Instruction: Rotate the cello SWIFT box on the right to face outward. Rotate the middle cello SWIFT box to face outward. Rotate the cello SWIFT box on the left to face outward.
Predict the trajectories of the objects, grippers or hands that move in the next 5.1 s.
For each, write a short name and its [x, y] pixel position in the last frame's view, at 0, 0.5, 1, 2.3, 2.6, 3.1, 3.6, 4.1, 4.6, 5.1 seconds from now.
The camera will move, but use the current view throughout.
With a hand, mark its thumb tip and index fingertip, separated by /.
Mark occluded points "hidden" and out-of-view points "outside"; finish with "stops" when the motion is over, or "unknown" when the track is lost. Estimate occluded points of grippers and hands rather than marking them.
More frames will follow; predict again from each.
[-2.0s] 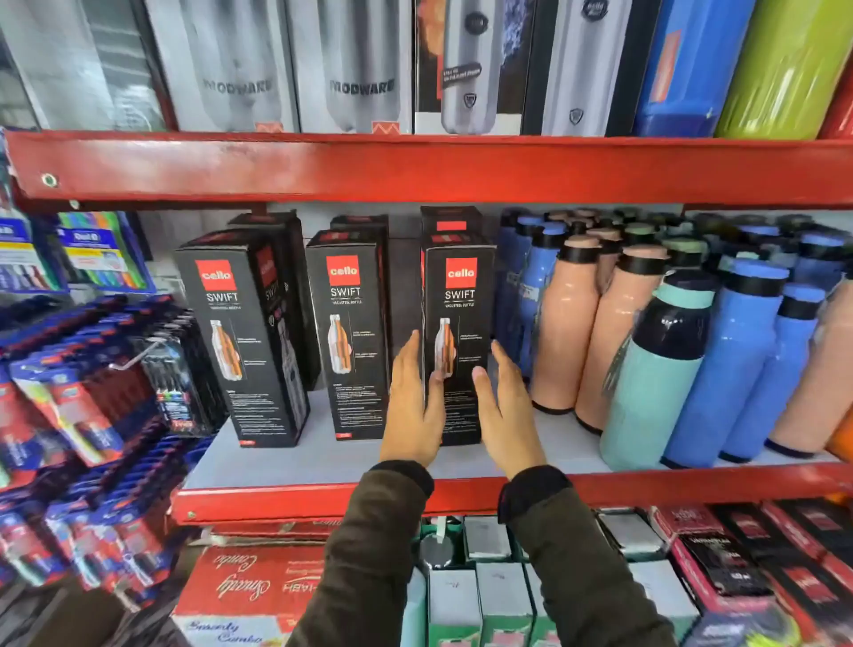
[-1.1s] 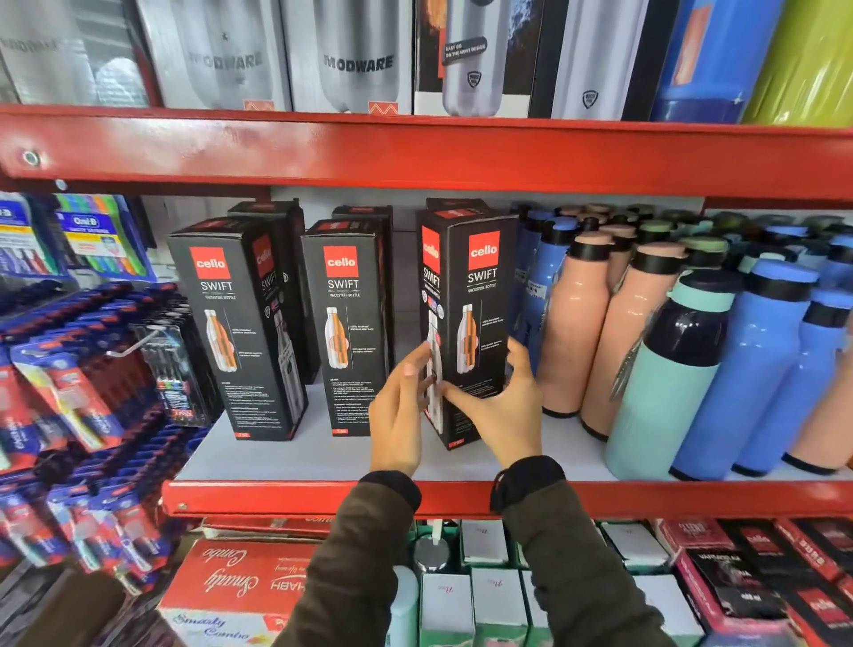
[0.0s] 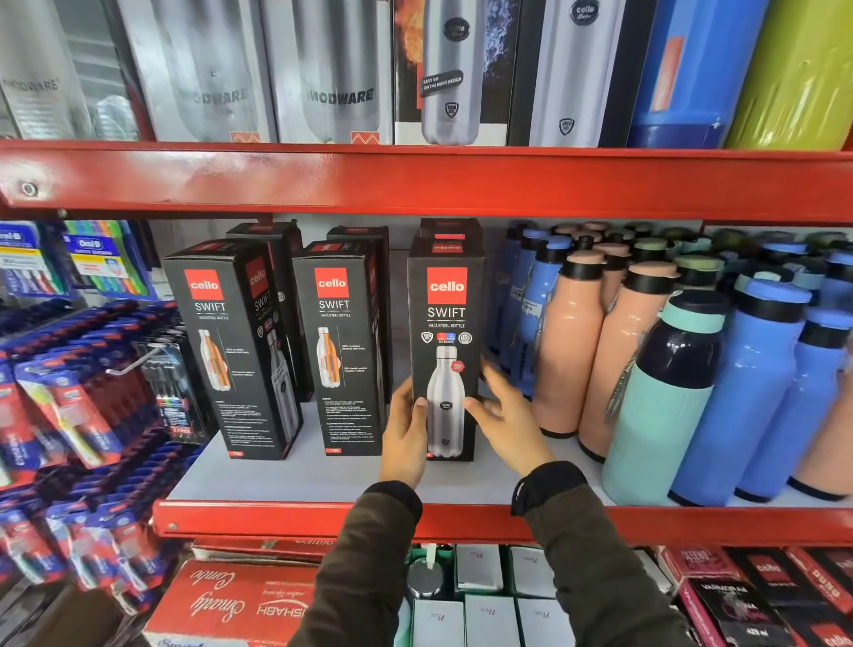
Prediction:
left hand: [422, 403]/[419, 377] [426, 406]/[425, 381] [426, 404]/[419, 381] [278, 395]/[307, 380] [272, 393]/[310, 381] [292, 397]/[296, 382] [309, 406]/[311, 384] [314, 405]/[317, 382] [310, 412]/[314, 382] [220, 396]/[238, 377]
right hand: [466, 402]/[470, 356] [475, 404]/[479, 359] [478, 405]/[488, 384] [321, 424]/[362, 377] [318, 419]/[357, 374] [332, 415]/[370, 357] [363, 418]/[375, 370] [372, 417]/[384, 377] [369, 417]/[380, 388] [283, 399]/[296, 376]

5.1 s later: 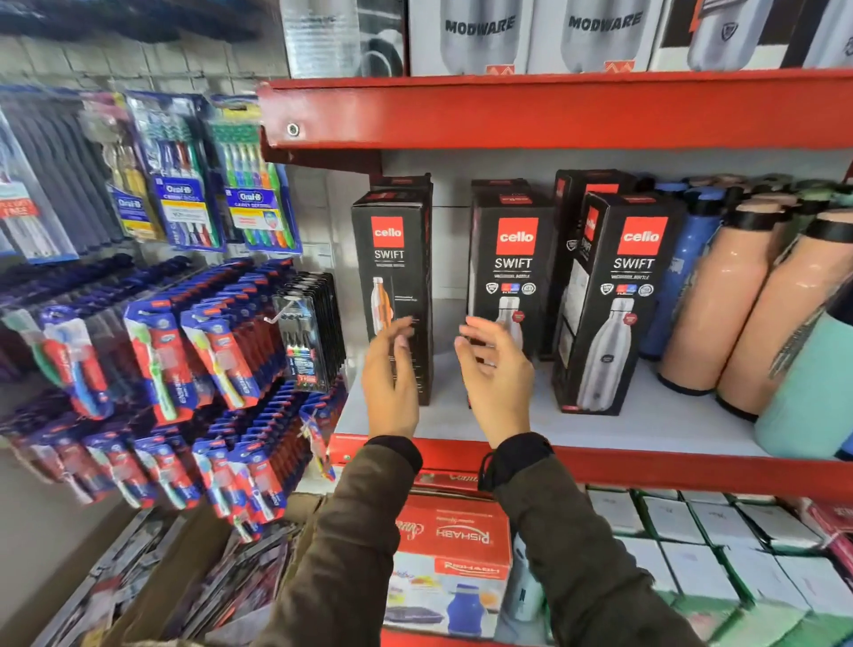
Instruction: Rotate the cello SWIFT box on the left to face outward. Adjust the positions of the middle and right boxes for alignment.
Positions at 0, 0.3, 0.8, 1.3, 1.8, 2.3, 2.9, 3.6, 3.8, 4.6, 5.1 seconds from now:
black cello SWIFT bottle box: [395, 295] [395, 295] [394, 298] [400, 296] [382, 298] [395, 298] [390, 305] [382, 319] stops
left hand: [399, 339]/[409, 323] [355, 340]/[353, 322] [341, 339]/[368, 325] [343, 335]/[348, 314] [350, 340]/[355, 326] [366, 343]/[369, 331] [361, 354]/[363, 338] [354, 380]/[353, 365] [351, 388]/[348, 370] [480, 346]/[462, 319] [467, 348]/[465, 326]
right hand: [460, 343]/[466, 322] [420, 358]/[429, 329] [380, 369]/[419, 324] [376, 364]/[419, 320] [385, 363]/[427, 309] [418, 357]/[423, 315] [414, 362]/[421, 333] [410, 388]/[417, 358] [419, 390]/[423, 366] [523, 350]/[534, 331] [524, 360]/[529, 342]

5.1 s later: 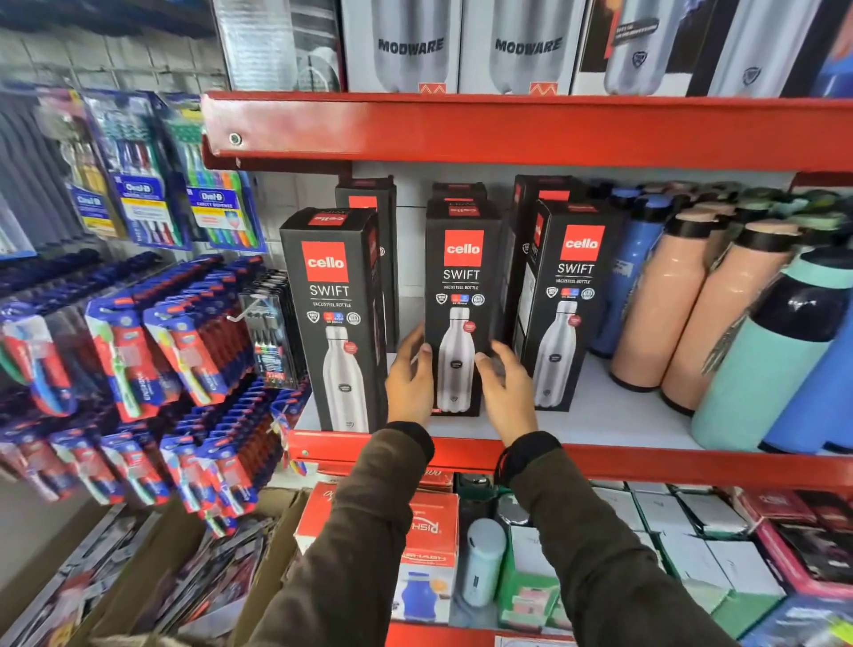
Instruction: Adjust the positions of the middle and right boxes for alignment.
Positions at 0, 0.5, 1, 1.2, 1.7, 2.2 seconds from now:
black cello SWIFT bottle box: [460, 307] [461, 325] stops
left hand: [425, 348]/[424, 327] [426, 372]/[425, 350] [421, 378]/[414, 354] [449, 376]/[439, 348] [545, 363]/[519, 337] [534, 357]/[523, 342]
right hand: [479, 359]/[487, 342] [486, 384]/[491, 364] [498, 385]/[498, 367] [539, 381]/[534, 366] [589, 365]/[594, 345] [581, 362]/[583, 346]

